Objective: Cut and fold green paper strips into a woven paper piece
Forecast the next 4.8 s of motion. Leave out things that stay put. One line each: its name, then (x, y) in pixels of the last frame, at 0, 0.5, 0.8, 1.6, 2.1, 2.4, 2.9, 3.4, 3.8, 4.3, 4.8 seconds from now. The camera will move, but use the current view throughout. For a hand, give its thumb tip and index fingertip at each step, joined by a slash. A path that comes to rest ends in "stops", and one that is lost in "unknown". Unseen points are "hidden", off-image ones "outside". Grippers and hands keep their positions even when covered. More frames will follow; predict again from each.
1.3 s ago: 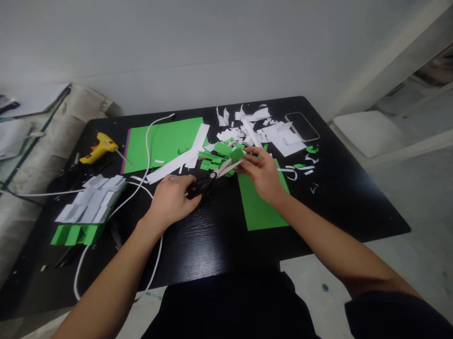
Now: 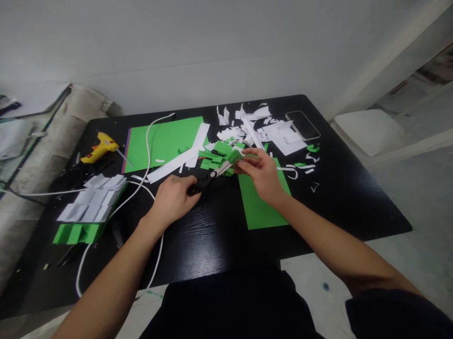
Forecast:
black-handled scissors: (212, 174) (212, 174) (213, 175) (213, 175) (213, 175) (210, 171) (195, 163) (193, 161) (201, 161) (211, 173) (214, 176)
accordion-folded green paper strip: (234, 156) (233, 157) (234, 157) (230, 162) (229, 163) (229, 165) (221, 174) (211, 185) (217, 184) (234, 155) (232, 160)
left hand: (199, 189)/(193, 194) (199, 189)/(193, 193) (200, 190)/(195, 193) (201, 191)/(194, 194) (200, 191)/(195, 193) (201, 187)/(192, 193) (211, 186)/(204, 185) (212, 186)/(205, 186) (210, 183)/(201, 189) (206, 192)/(193, 195) (206, 195)/(196, 197)
right hand: (236, 161)/(242, 153) (236, 161)/(242, 155) (236, 160)/(242, 155) (232, 164)/(240, 160) (232, 166)/(239, 162) (231, 166)/(238, 160) (224, 178)/(229, 173) (219, 190)/(216, 189) (218, 187)/(218, 176) (239, 157)/(242, 152) (234, 163)/(237, 156)

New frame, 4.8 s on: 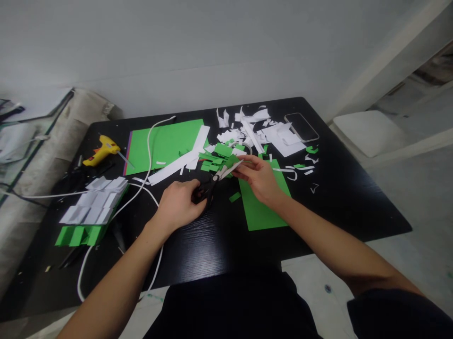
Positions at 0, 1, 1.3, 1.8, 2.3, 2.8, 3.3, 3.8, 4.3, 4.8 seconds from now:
black-handled scissors: (214, 178) (215, 178) (215, 177) (214, 177) (192, 162) (196, 168) stops
accordion-folded green paper strip: (232, 162) (231, 163) (232, 162) (233, 164) (228, 169) (223, 174) (219, 180) (214, 185) stops
left hand: (207, 197)/(196, 199) (204, 195)/(196, 199) (203, 195)/(196, 199) (203, 195)/(196, 199) (189, 178)/(182, 180) (186, 181)/(181, 175) (208, 188)/(205, 169) (215, 193)/(212, 177) stops
right hand: (234, 165)/(237, 158) (235, 165)/(238, 160) (235, 165)/(238, 160) (234, 165)/(237, 160) (232, 167)/(232, 160) (227, 175)/(224, 166) (221, 192)/(218, 173) (219, 197)/(212, 176) (223, 187)/(215, 172) (222, 183)/(215, 173)

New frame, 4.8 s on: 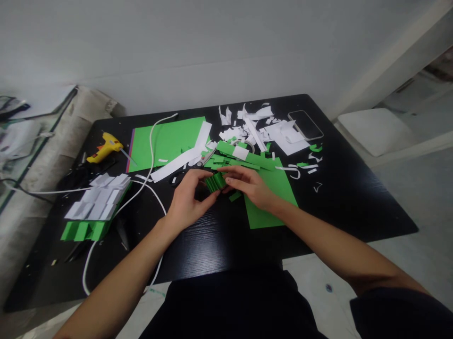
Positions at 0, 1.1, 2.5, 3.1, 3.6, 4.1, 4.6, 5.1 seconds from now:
black-handled scissors: (200, 164) (200, 164) (200, 164) (200, 164) (200, 164) (200, 160) (207, 159) (207, 171)
accordion-folded green paper strip: (214, 182) (218, 179) (218, 186) (218, 192) (225, 178) (232, 170) (234, 161) (235, 157)
small green paper offcut: (235, 196) (235, 196) (236, 204) (236, 209) stops
left hand: (215, 190)/(213, 177) (217, 191)/(213, 175) (208, 183)/(213, 181) (208, 184)/(216, 177) (190, 180)/(185, 174) (189, 177)/(186, 172) (206, 184)/(195, 178) (211, 189)/(195, 195)
right hand: (224, 181)/(217, 170) (224, 185)/(223, 168) (219, 182)/(218, 184) (220, 190)/(217, 185) (226, 180)/(226, 175) (231, 174)/(231, 163) (235, 164)/(237, 163) (238, 161)/(240, 155)

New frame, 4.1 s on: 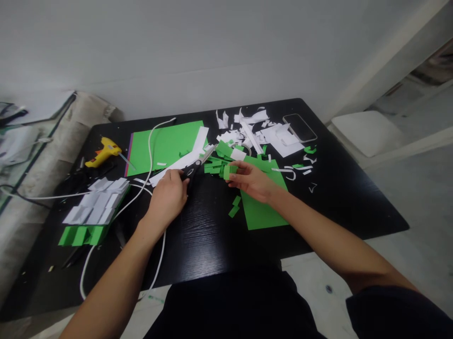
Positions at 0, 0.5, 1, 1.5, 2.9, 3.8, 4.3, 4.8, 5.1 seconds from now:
black-handled scissors: (198, 163) (205, 162) (205, 173) (213, 181) (215, 179) stops
accordion-folded green paper strip: (229, 172) (231, 164) (233, 160) (237, 155) (230, 162) stops
left hand: (187, 180)/(185, 175) (204, 187)/(194, 181) (209, 191)/(194, 197) (207, 202)/(197, 203) (210, 197)/(200, 200) (213, 198)/(201, 203) stops
right hand: (228, 176)/(229, 166) (232, 167)/(234, 165) (235, 164)/(237, 157) (239, 158)/(240, 154) (233, 167)/(234, 157) (231, 168)/(231, 162) stops

